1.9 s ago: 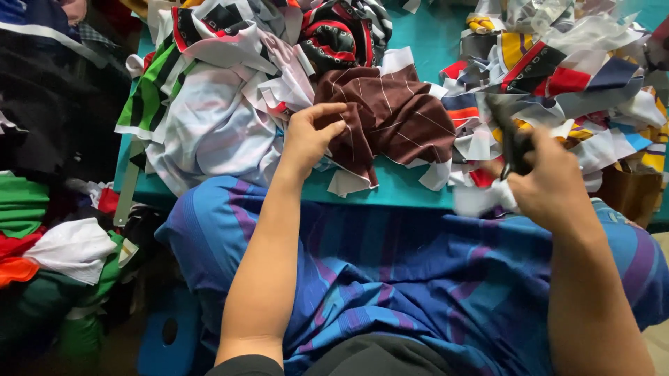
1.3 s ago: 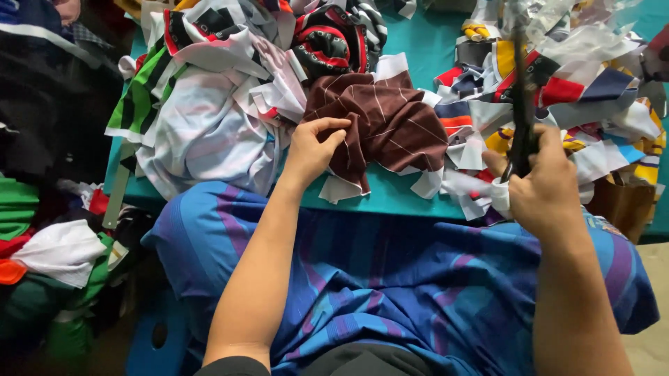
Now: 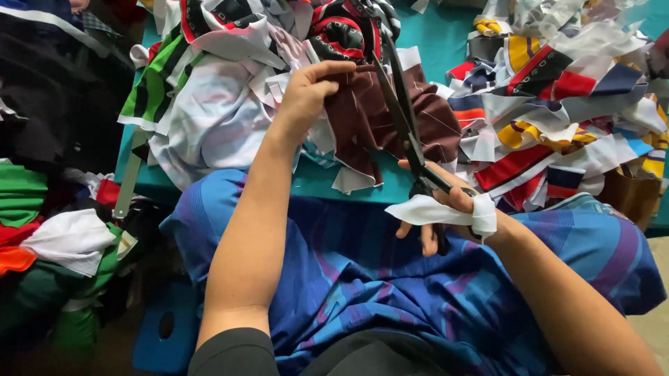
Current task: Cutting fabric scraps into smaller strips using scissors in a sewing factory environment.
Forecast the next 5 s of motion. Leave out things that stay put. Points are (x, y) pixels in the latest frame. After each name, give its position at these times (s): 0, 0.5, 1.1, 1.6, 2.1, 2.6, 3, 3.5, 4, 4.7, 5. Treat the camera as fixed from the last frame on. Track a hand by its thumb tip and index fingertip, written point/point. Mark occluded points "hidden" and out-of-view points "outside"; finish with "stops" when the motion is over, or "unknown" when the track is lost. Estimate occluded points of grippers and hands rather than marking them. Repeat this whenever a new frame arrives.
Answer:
large black scissors with white-wrapped handle: (413, 151) (404, 165) (420, 151) (414, 154) (409, 159) (416, 154) (391, 173) (399, 163) stops
left hand: (336, 90)/(357, 67) (337, 78)/(337, 39) (346, 93)/(365, 61) (339, 103)/(374, 98) (347, 132)/(377, 136) (359, 109)/(372, 98) (330, 76)/(323, 41) (353, 98)/(342, 48) (380, 117)/(352, 49) stops
right hand: (458, 195)/(401, 167) (454, 210)/(395, 176) (469, 201)/(410, 163) (461, 189)/(401, 165) (460, 201)/(397, 169) (468, 198)/(402, 164) (442, 221)/(388, 188) (457, 218)/(395, 180) (426, 222)/(390, 175) (413, 220)/(393, 177) (410, 221)/(394, 176)

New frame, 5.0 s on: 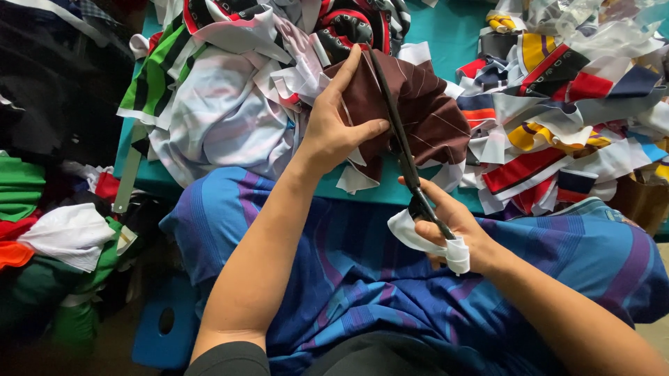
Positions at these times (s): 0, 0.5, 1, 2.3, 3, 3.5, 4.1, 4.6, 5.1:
left hand: (388, 124)/(359, 47) (394, 130)/(363, 51) (394, 132)/(364, 52) (379, 105)/(362, 46) (388, 122)/(364, 42) (389, 121)/(358, 42) (385, 114)/(361, 45) (389, 122)/(365, 46) (395, 123)/(364, 45)
right hand: (417, 228)/(400, 180) (426, 227)/(404, 182) (420, 227)/(406, 180) (431, 235)/(401, 185) (429, 238)/(401, 188) (430, 238)/(401, 188) (428, 234)/(402, 186) (431, 240)/(401, 186) (430, 239)/(401, 185)

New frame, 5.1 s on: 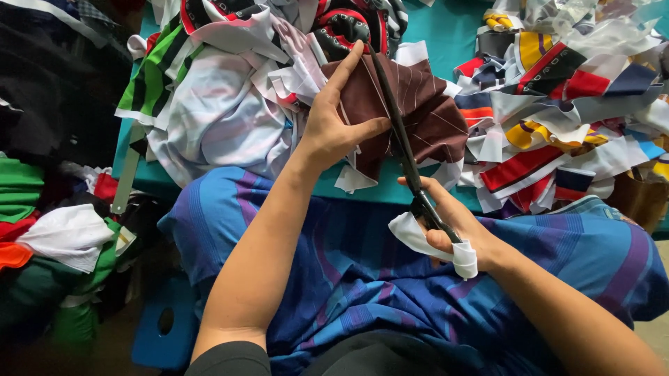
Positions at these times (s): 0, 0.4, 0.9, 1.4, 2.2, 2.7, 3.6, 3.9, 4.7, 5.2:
left hand: (392, 122)/(361, 44) (391, 122)/(360, 43) (393, 124)/(361, 44) (380, 106)/(360, 45) (386, 120)/(359, 43) (373, 104)/(356, 43) (386, 119)/(355, 42) (388, 122)/(354, 42) (391, 130)/(358, 46) (355, 83)/(350, 47)

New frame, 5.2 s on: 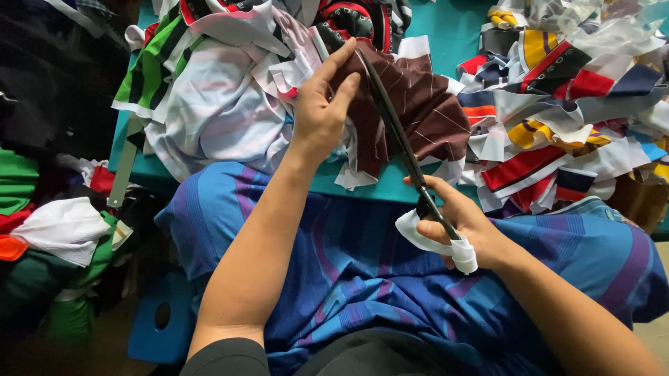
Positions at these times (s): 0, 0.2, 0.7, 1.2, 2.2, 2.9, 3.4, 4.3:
large black scissors with white-wrapped handle: (412, 165) (410, 165) (418, 161) (415, 161) (421, 160) (423, 160) (444, 166) (451, 120)
left hand: (359, 79)/(354, 41) (368, 97)/(352, 38) (398, 123)/(368, 44) (398, 123)/(367, 43) (406, 134)/(372, 47) (404, 137)/(371, 49) (357, 105)/(351, 54) (382, 139)/(400, 135)
right hand: (421, 228)/(404, 186) (424, 228)/(403, 185) (427, 227)/(408, 179) (416, 228)/(406, 181) (422, 224)/(411, 175) (421, 222)/(412, 175) (458, 231)/(449, 165) (445, 165)/(457, 140)

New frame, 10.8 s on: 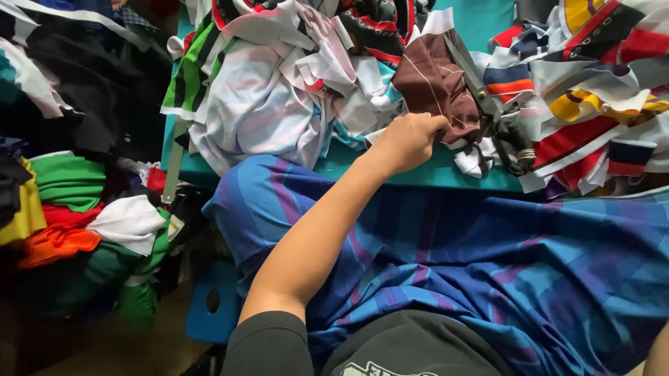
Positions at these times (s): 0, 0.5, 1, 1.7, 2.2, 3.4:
left hand: (430, 130)/(447, 131) (431, 130)/(445, 131) (446, 117)/(455, 118) (454, 116)/(459, 100) (450, 117)/(453, 117) (434, 150)/(425, 151)

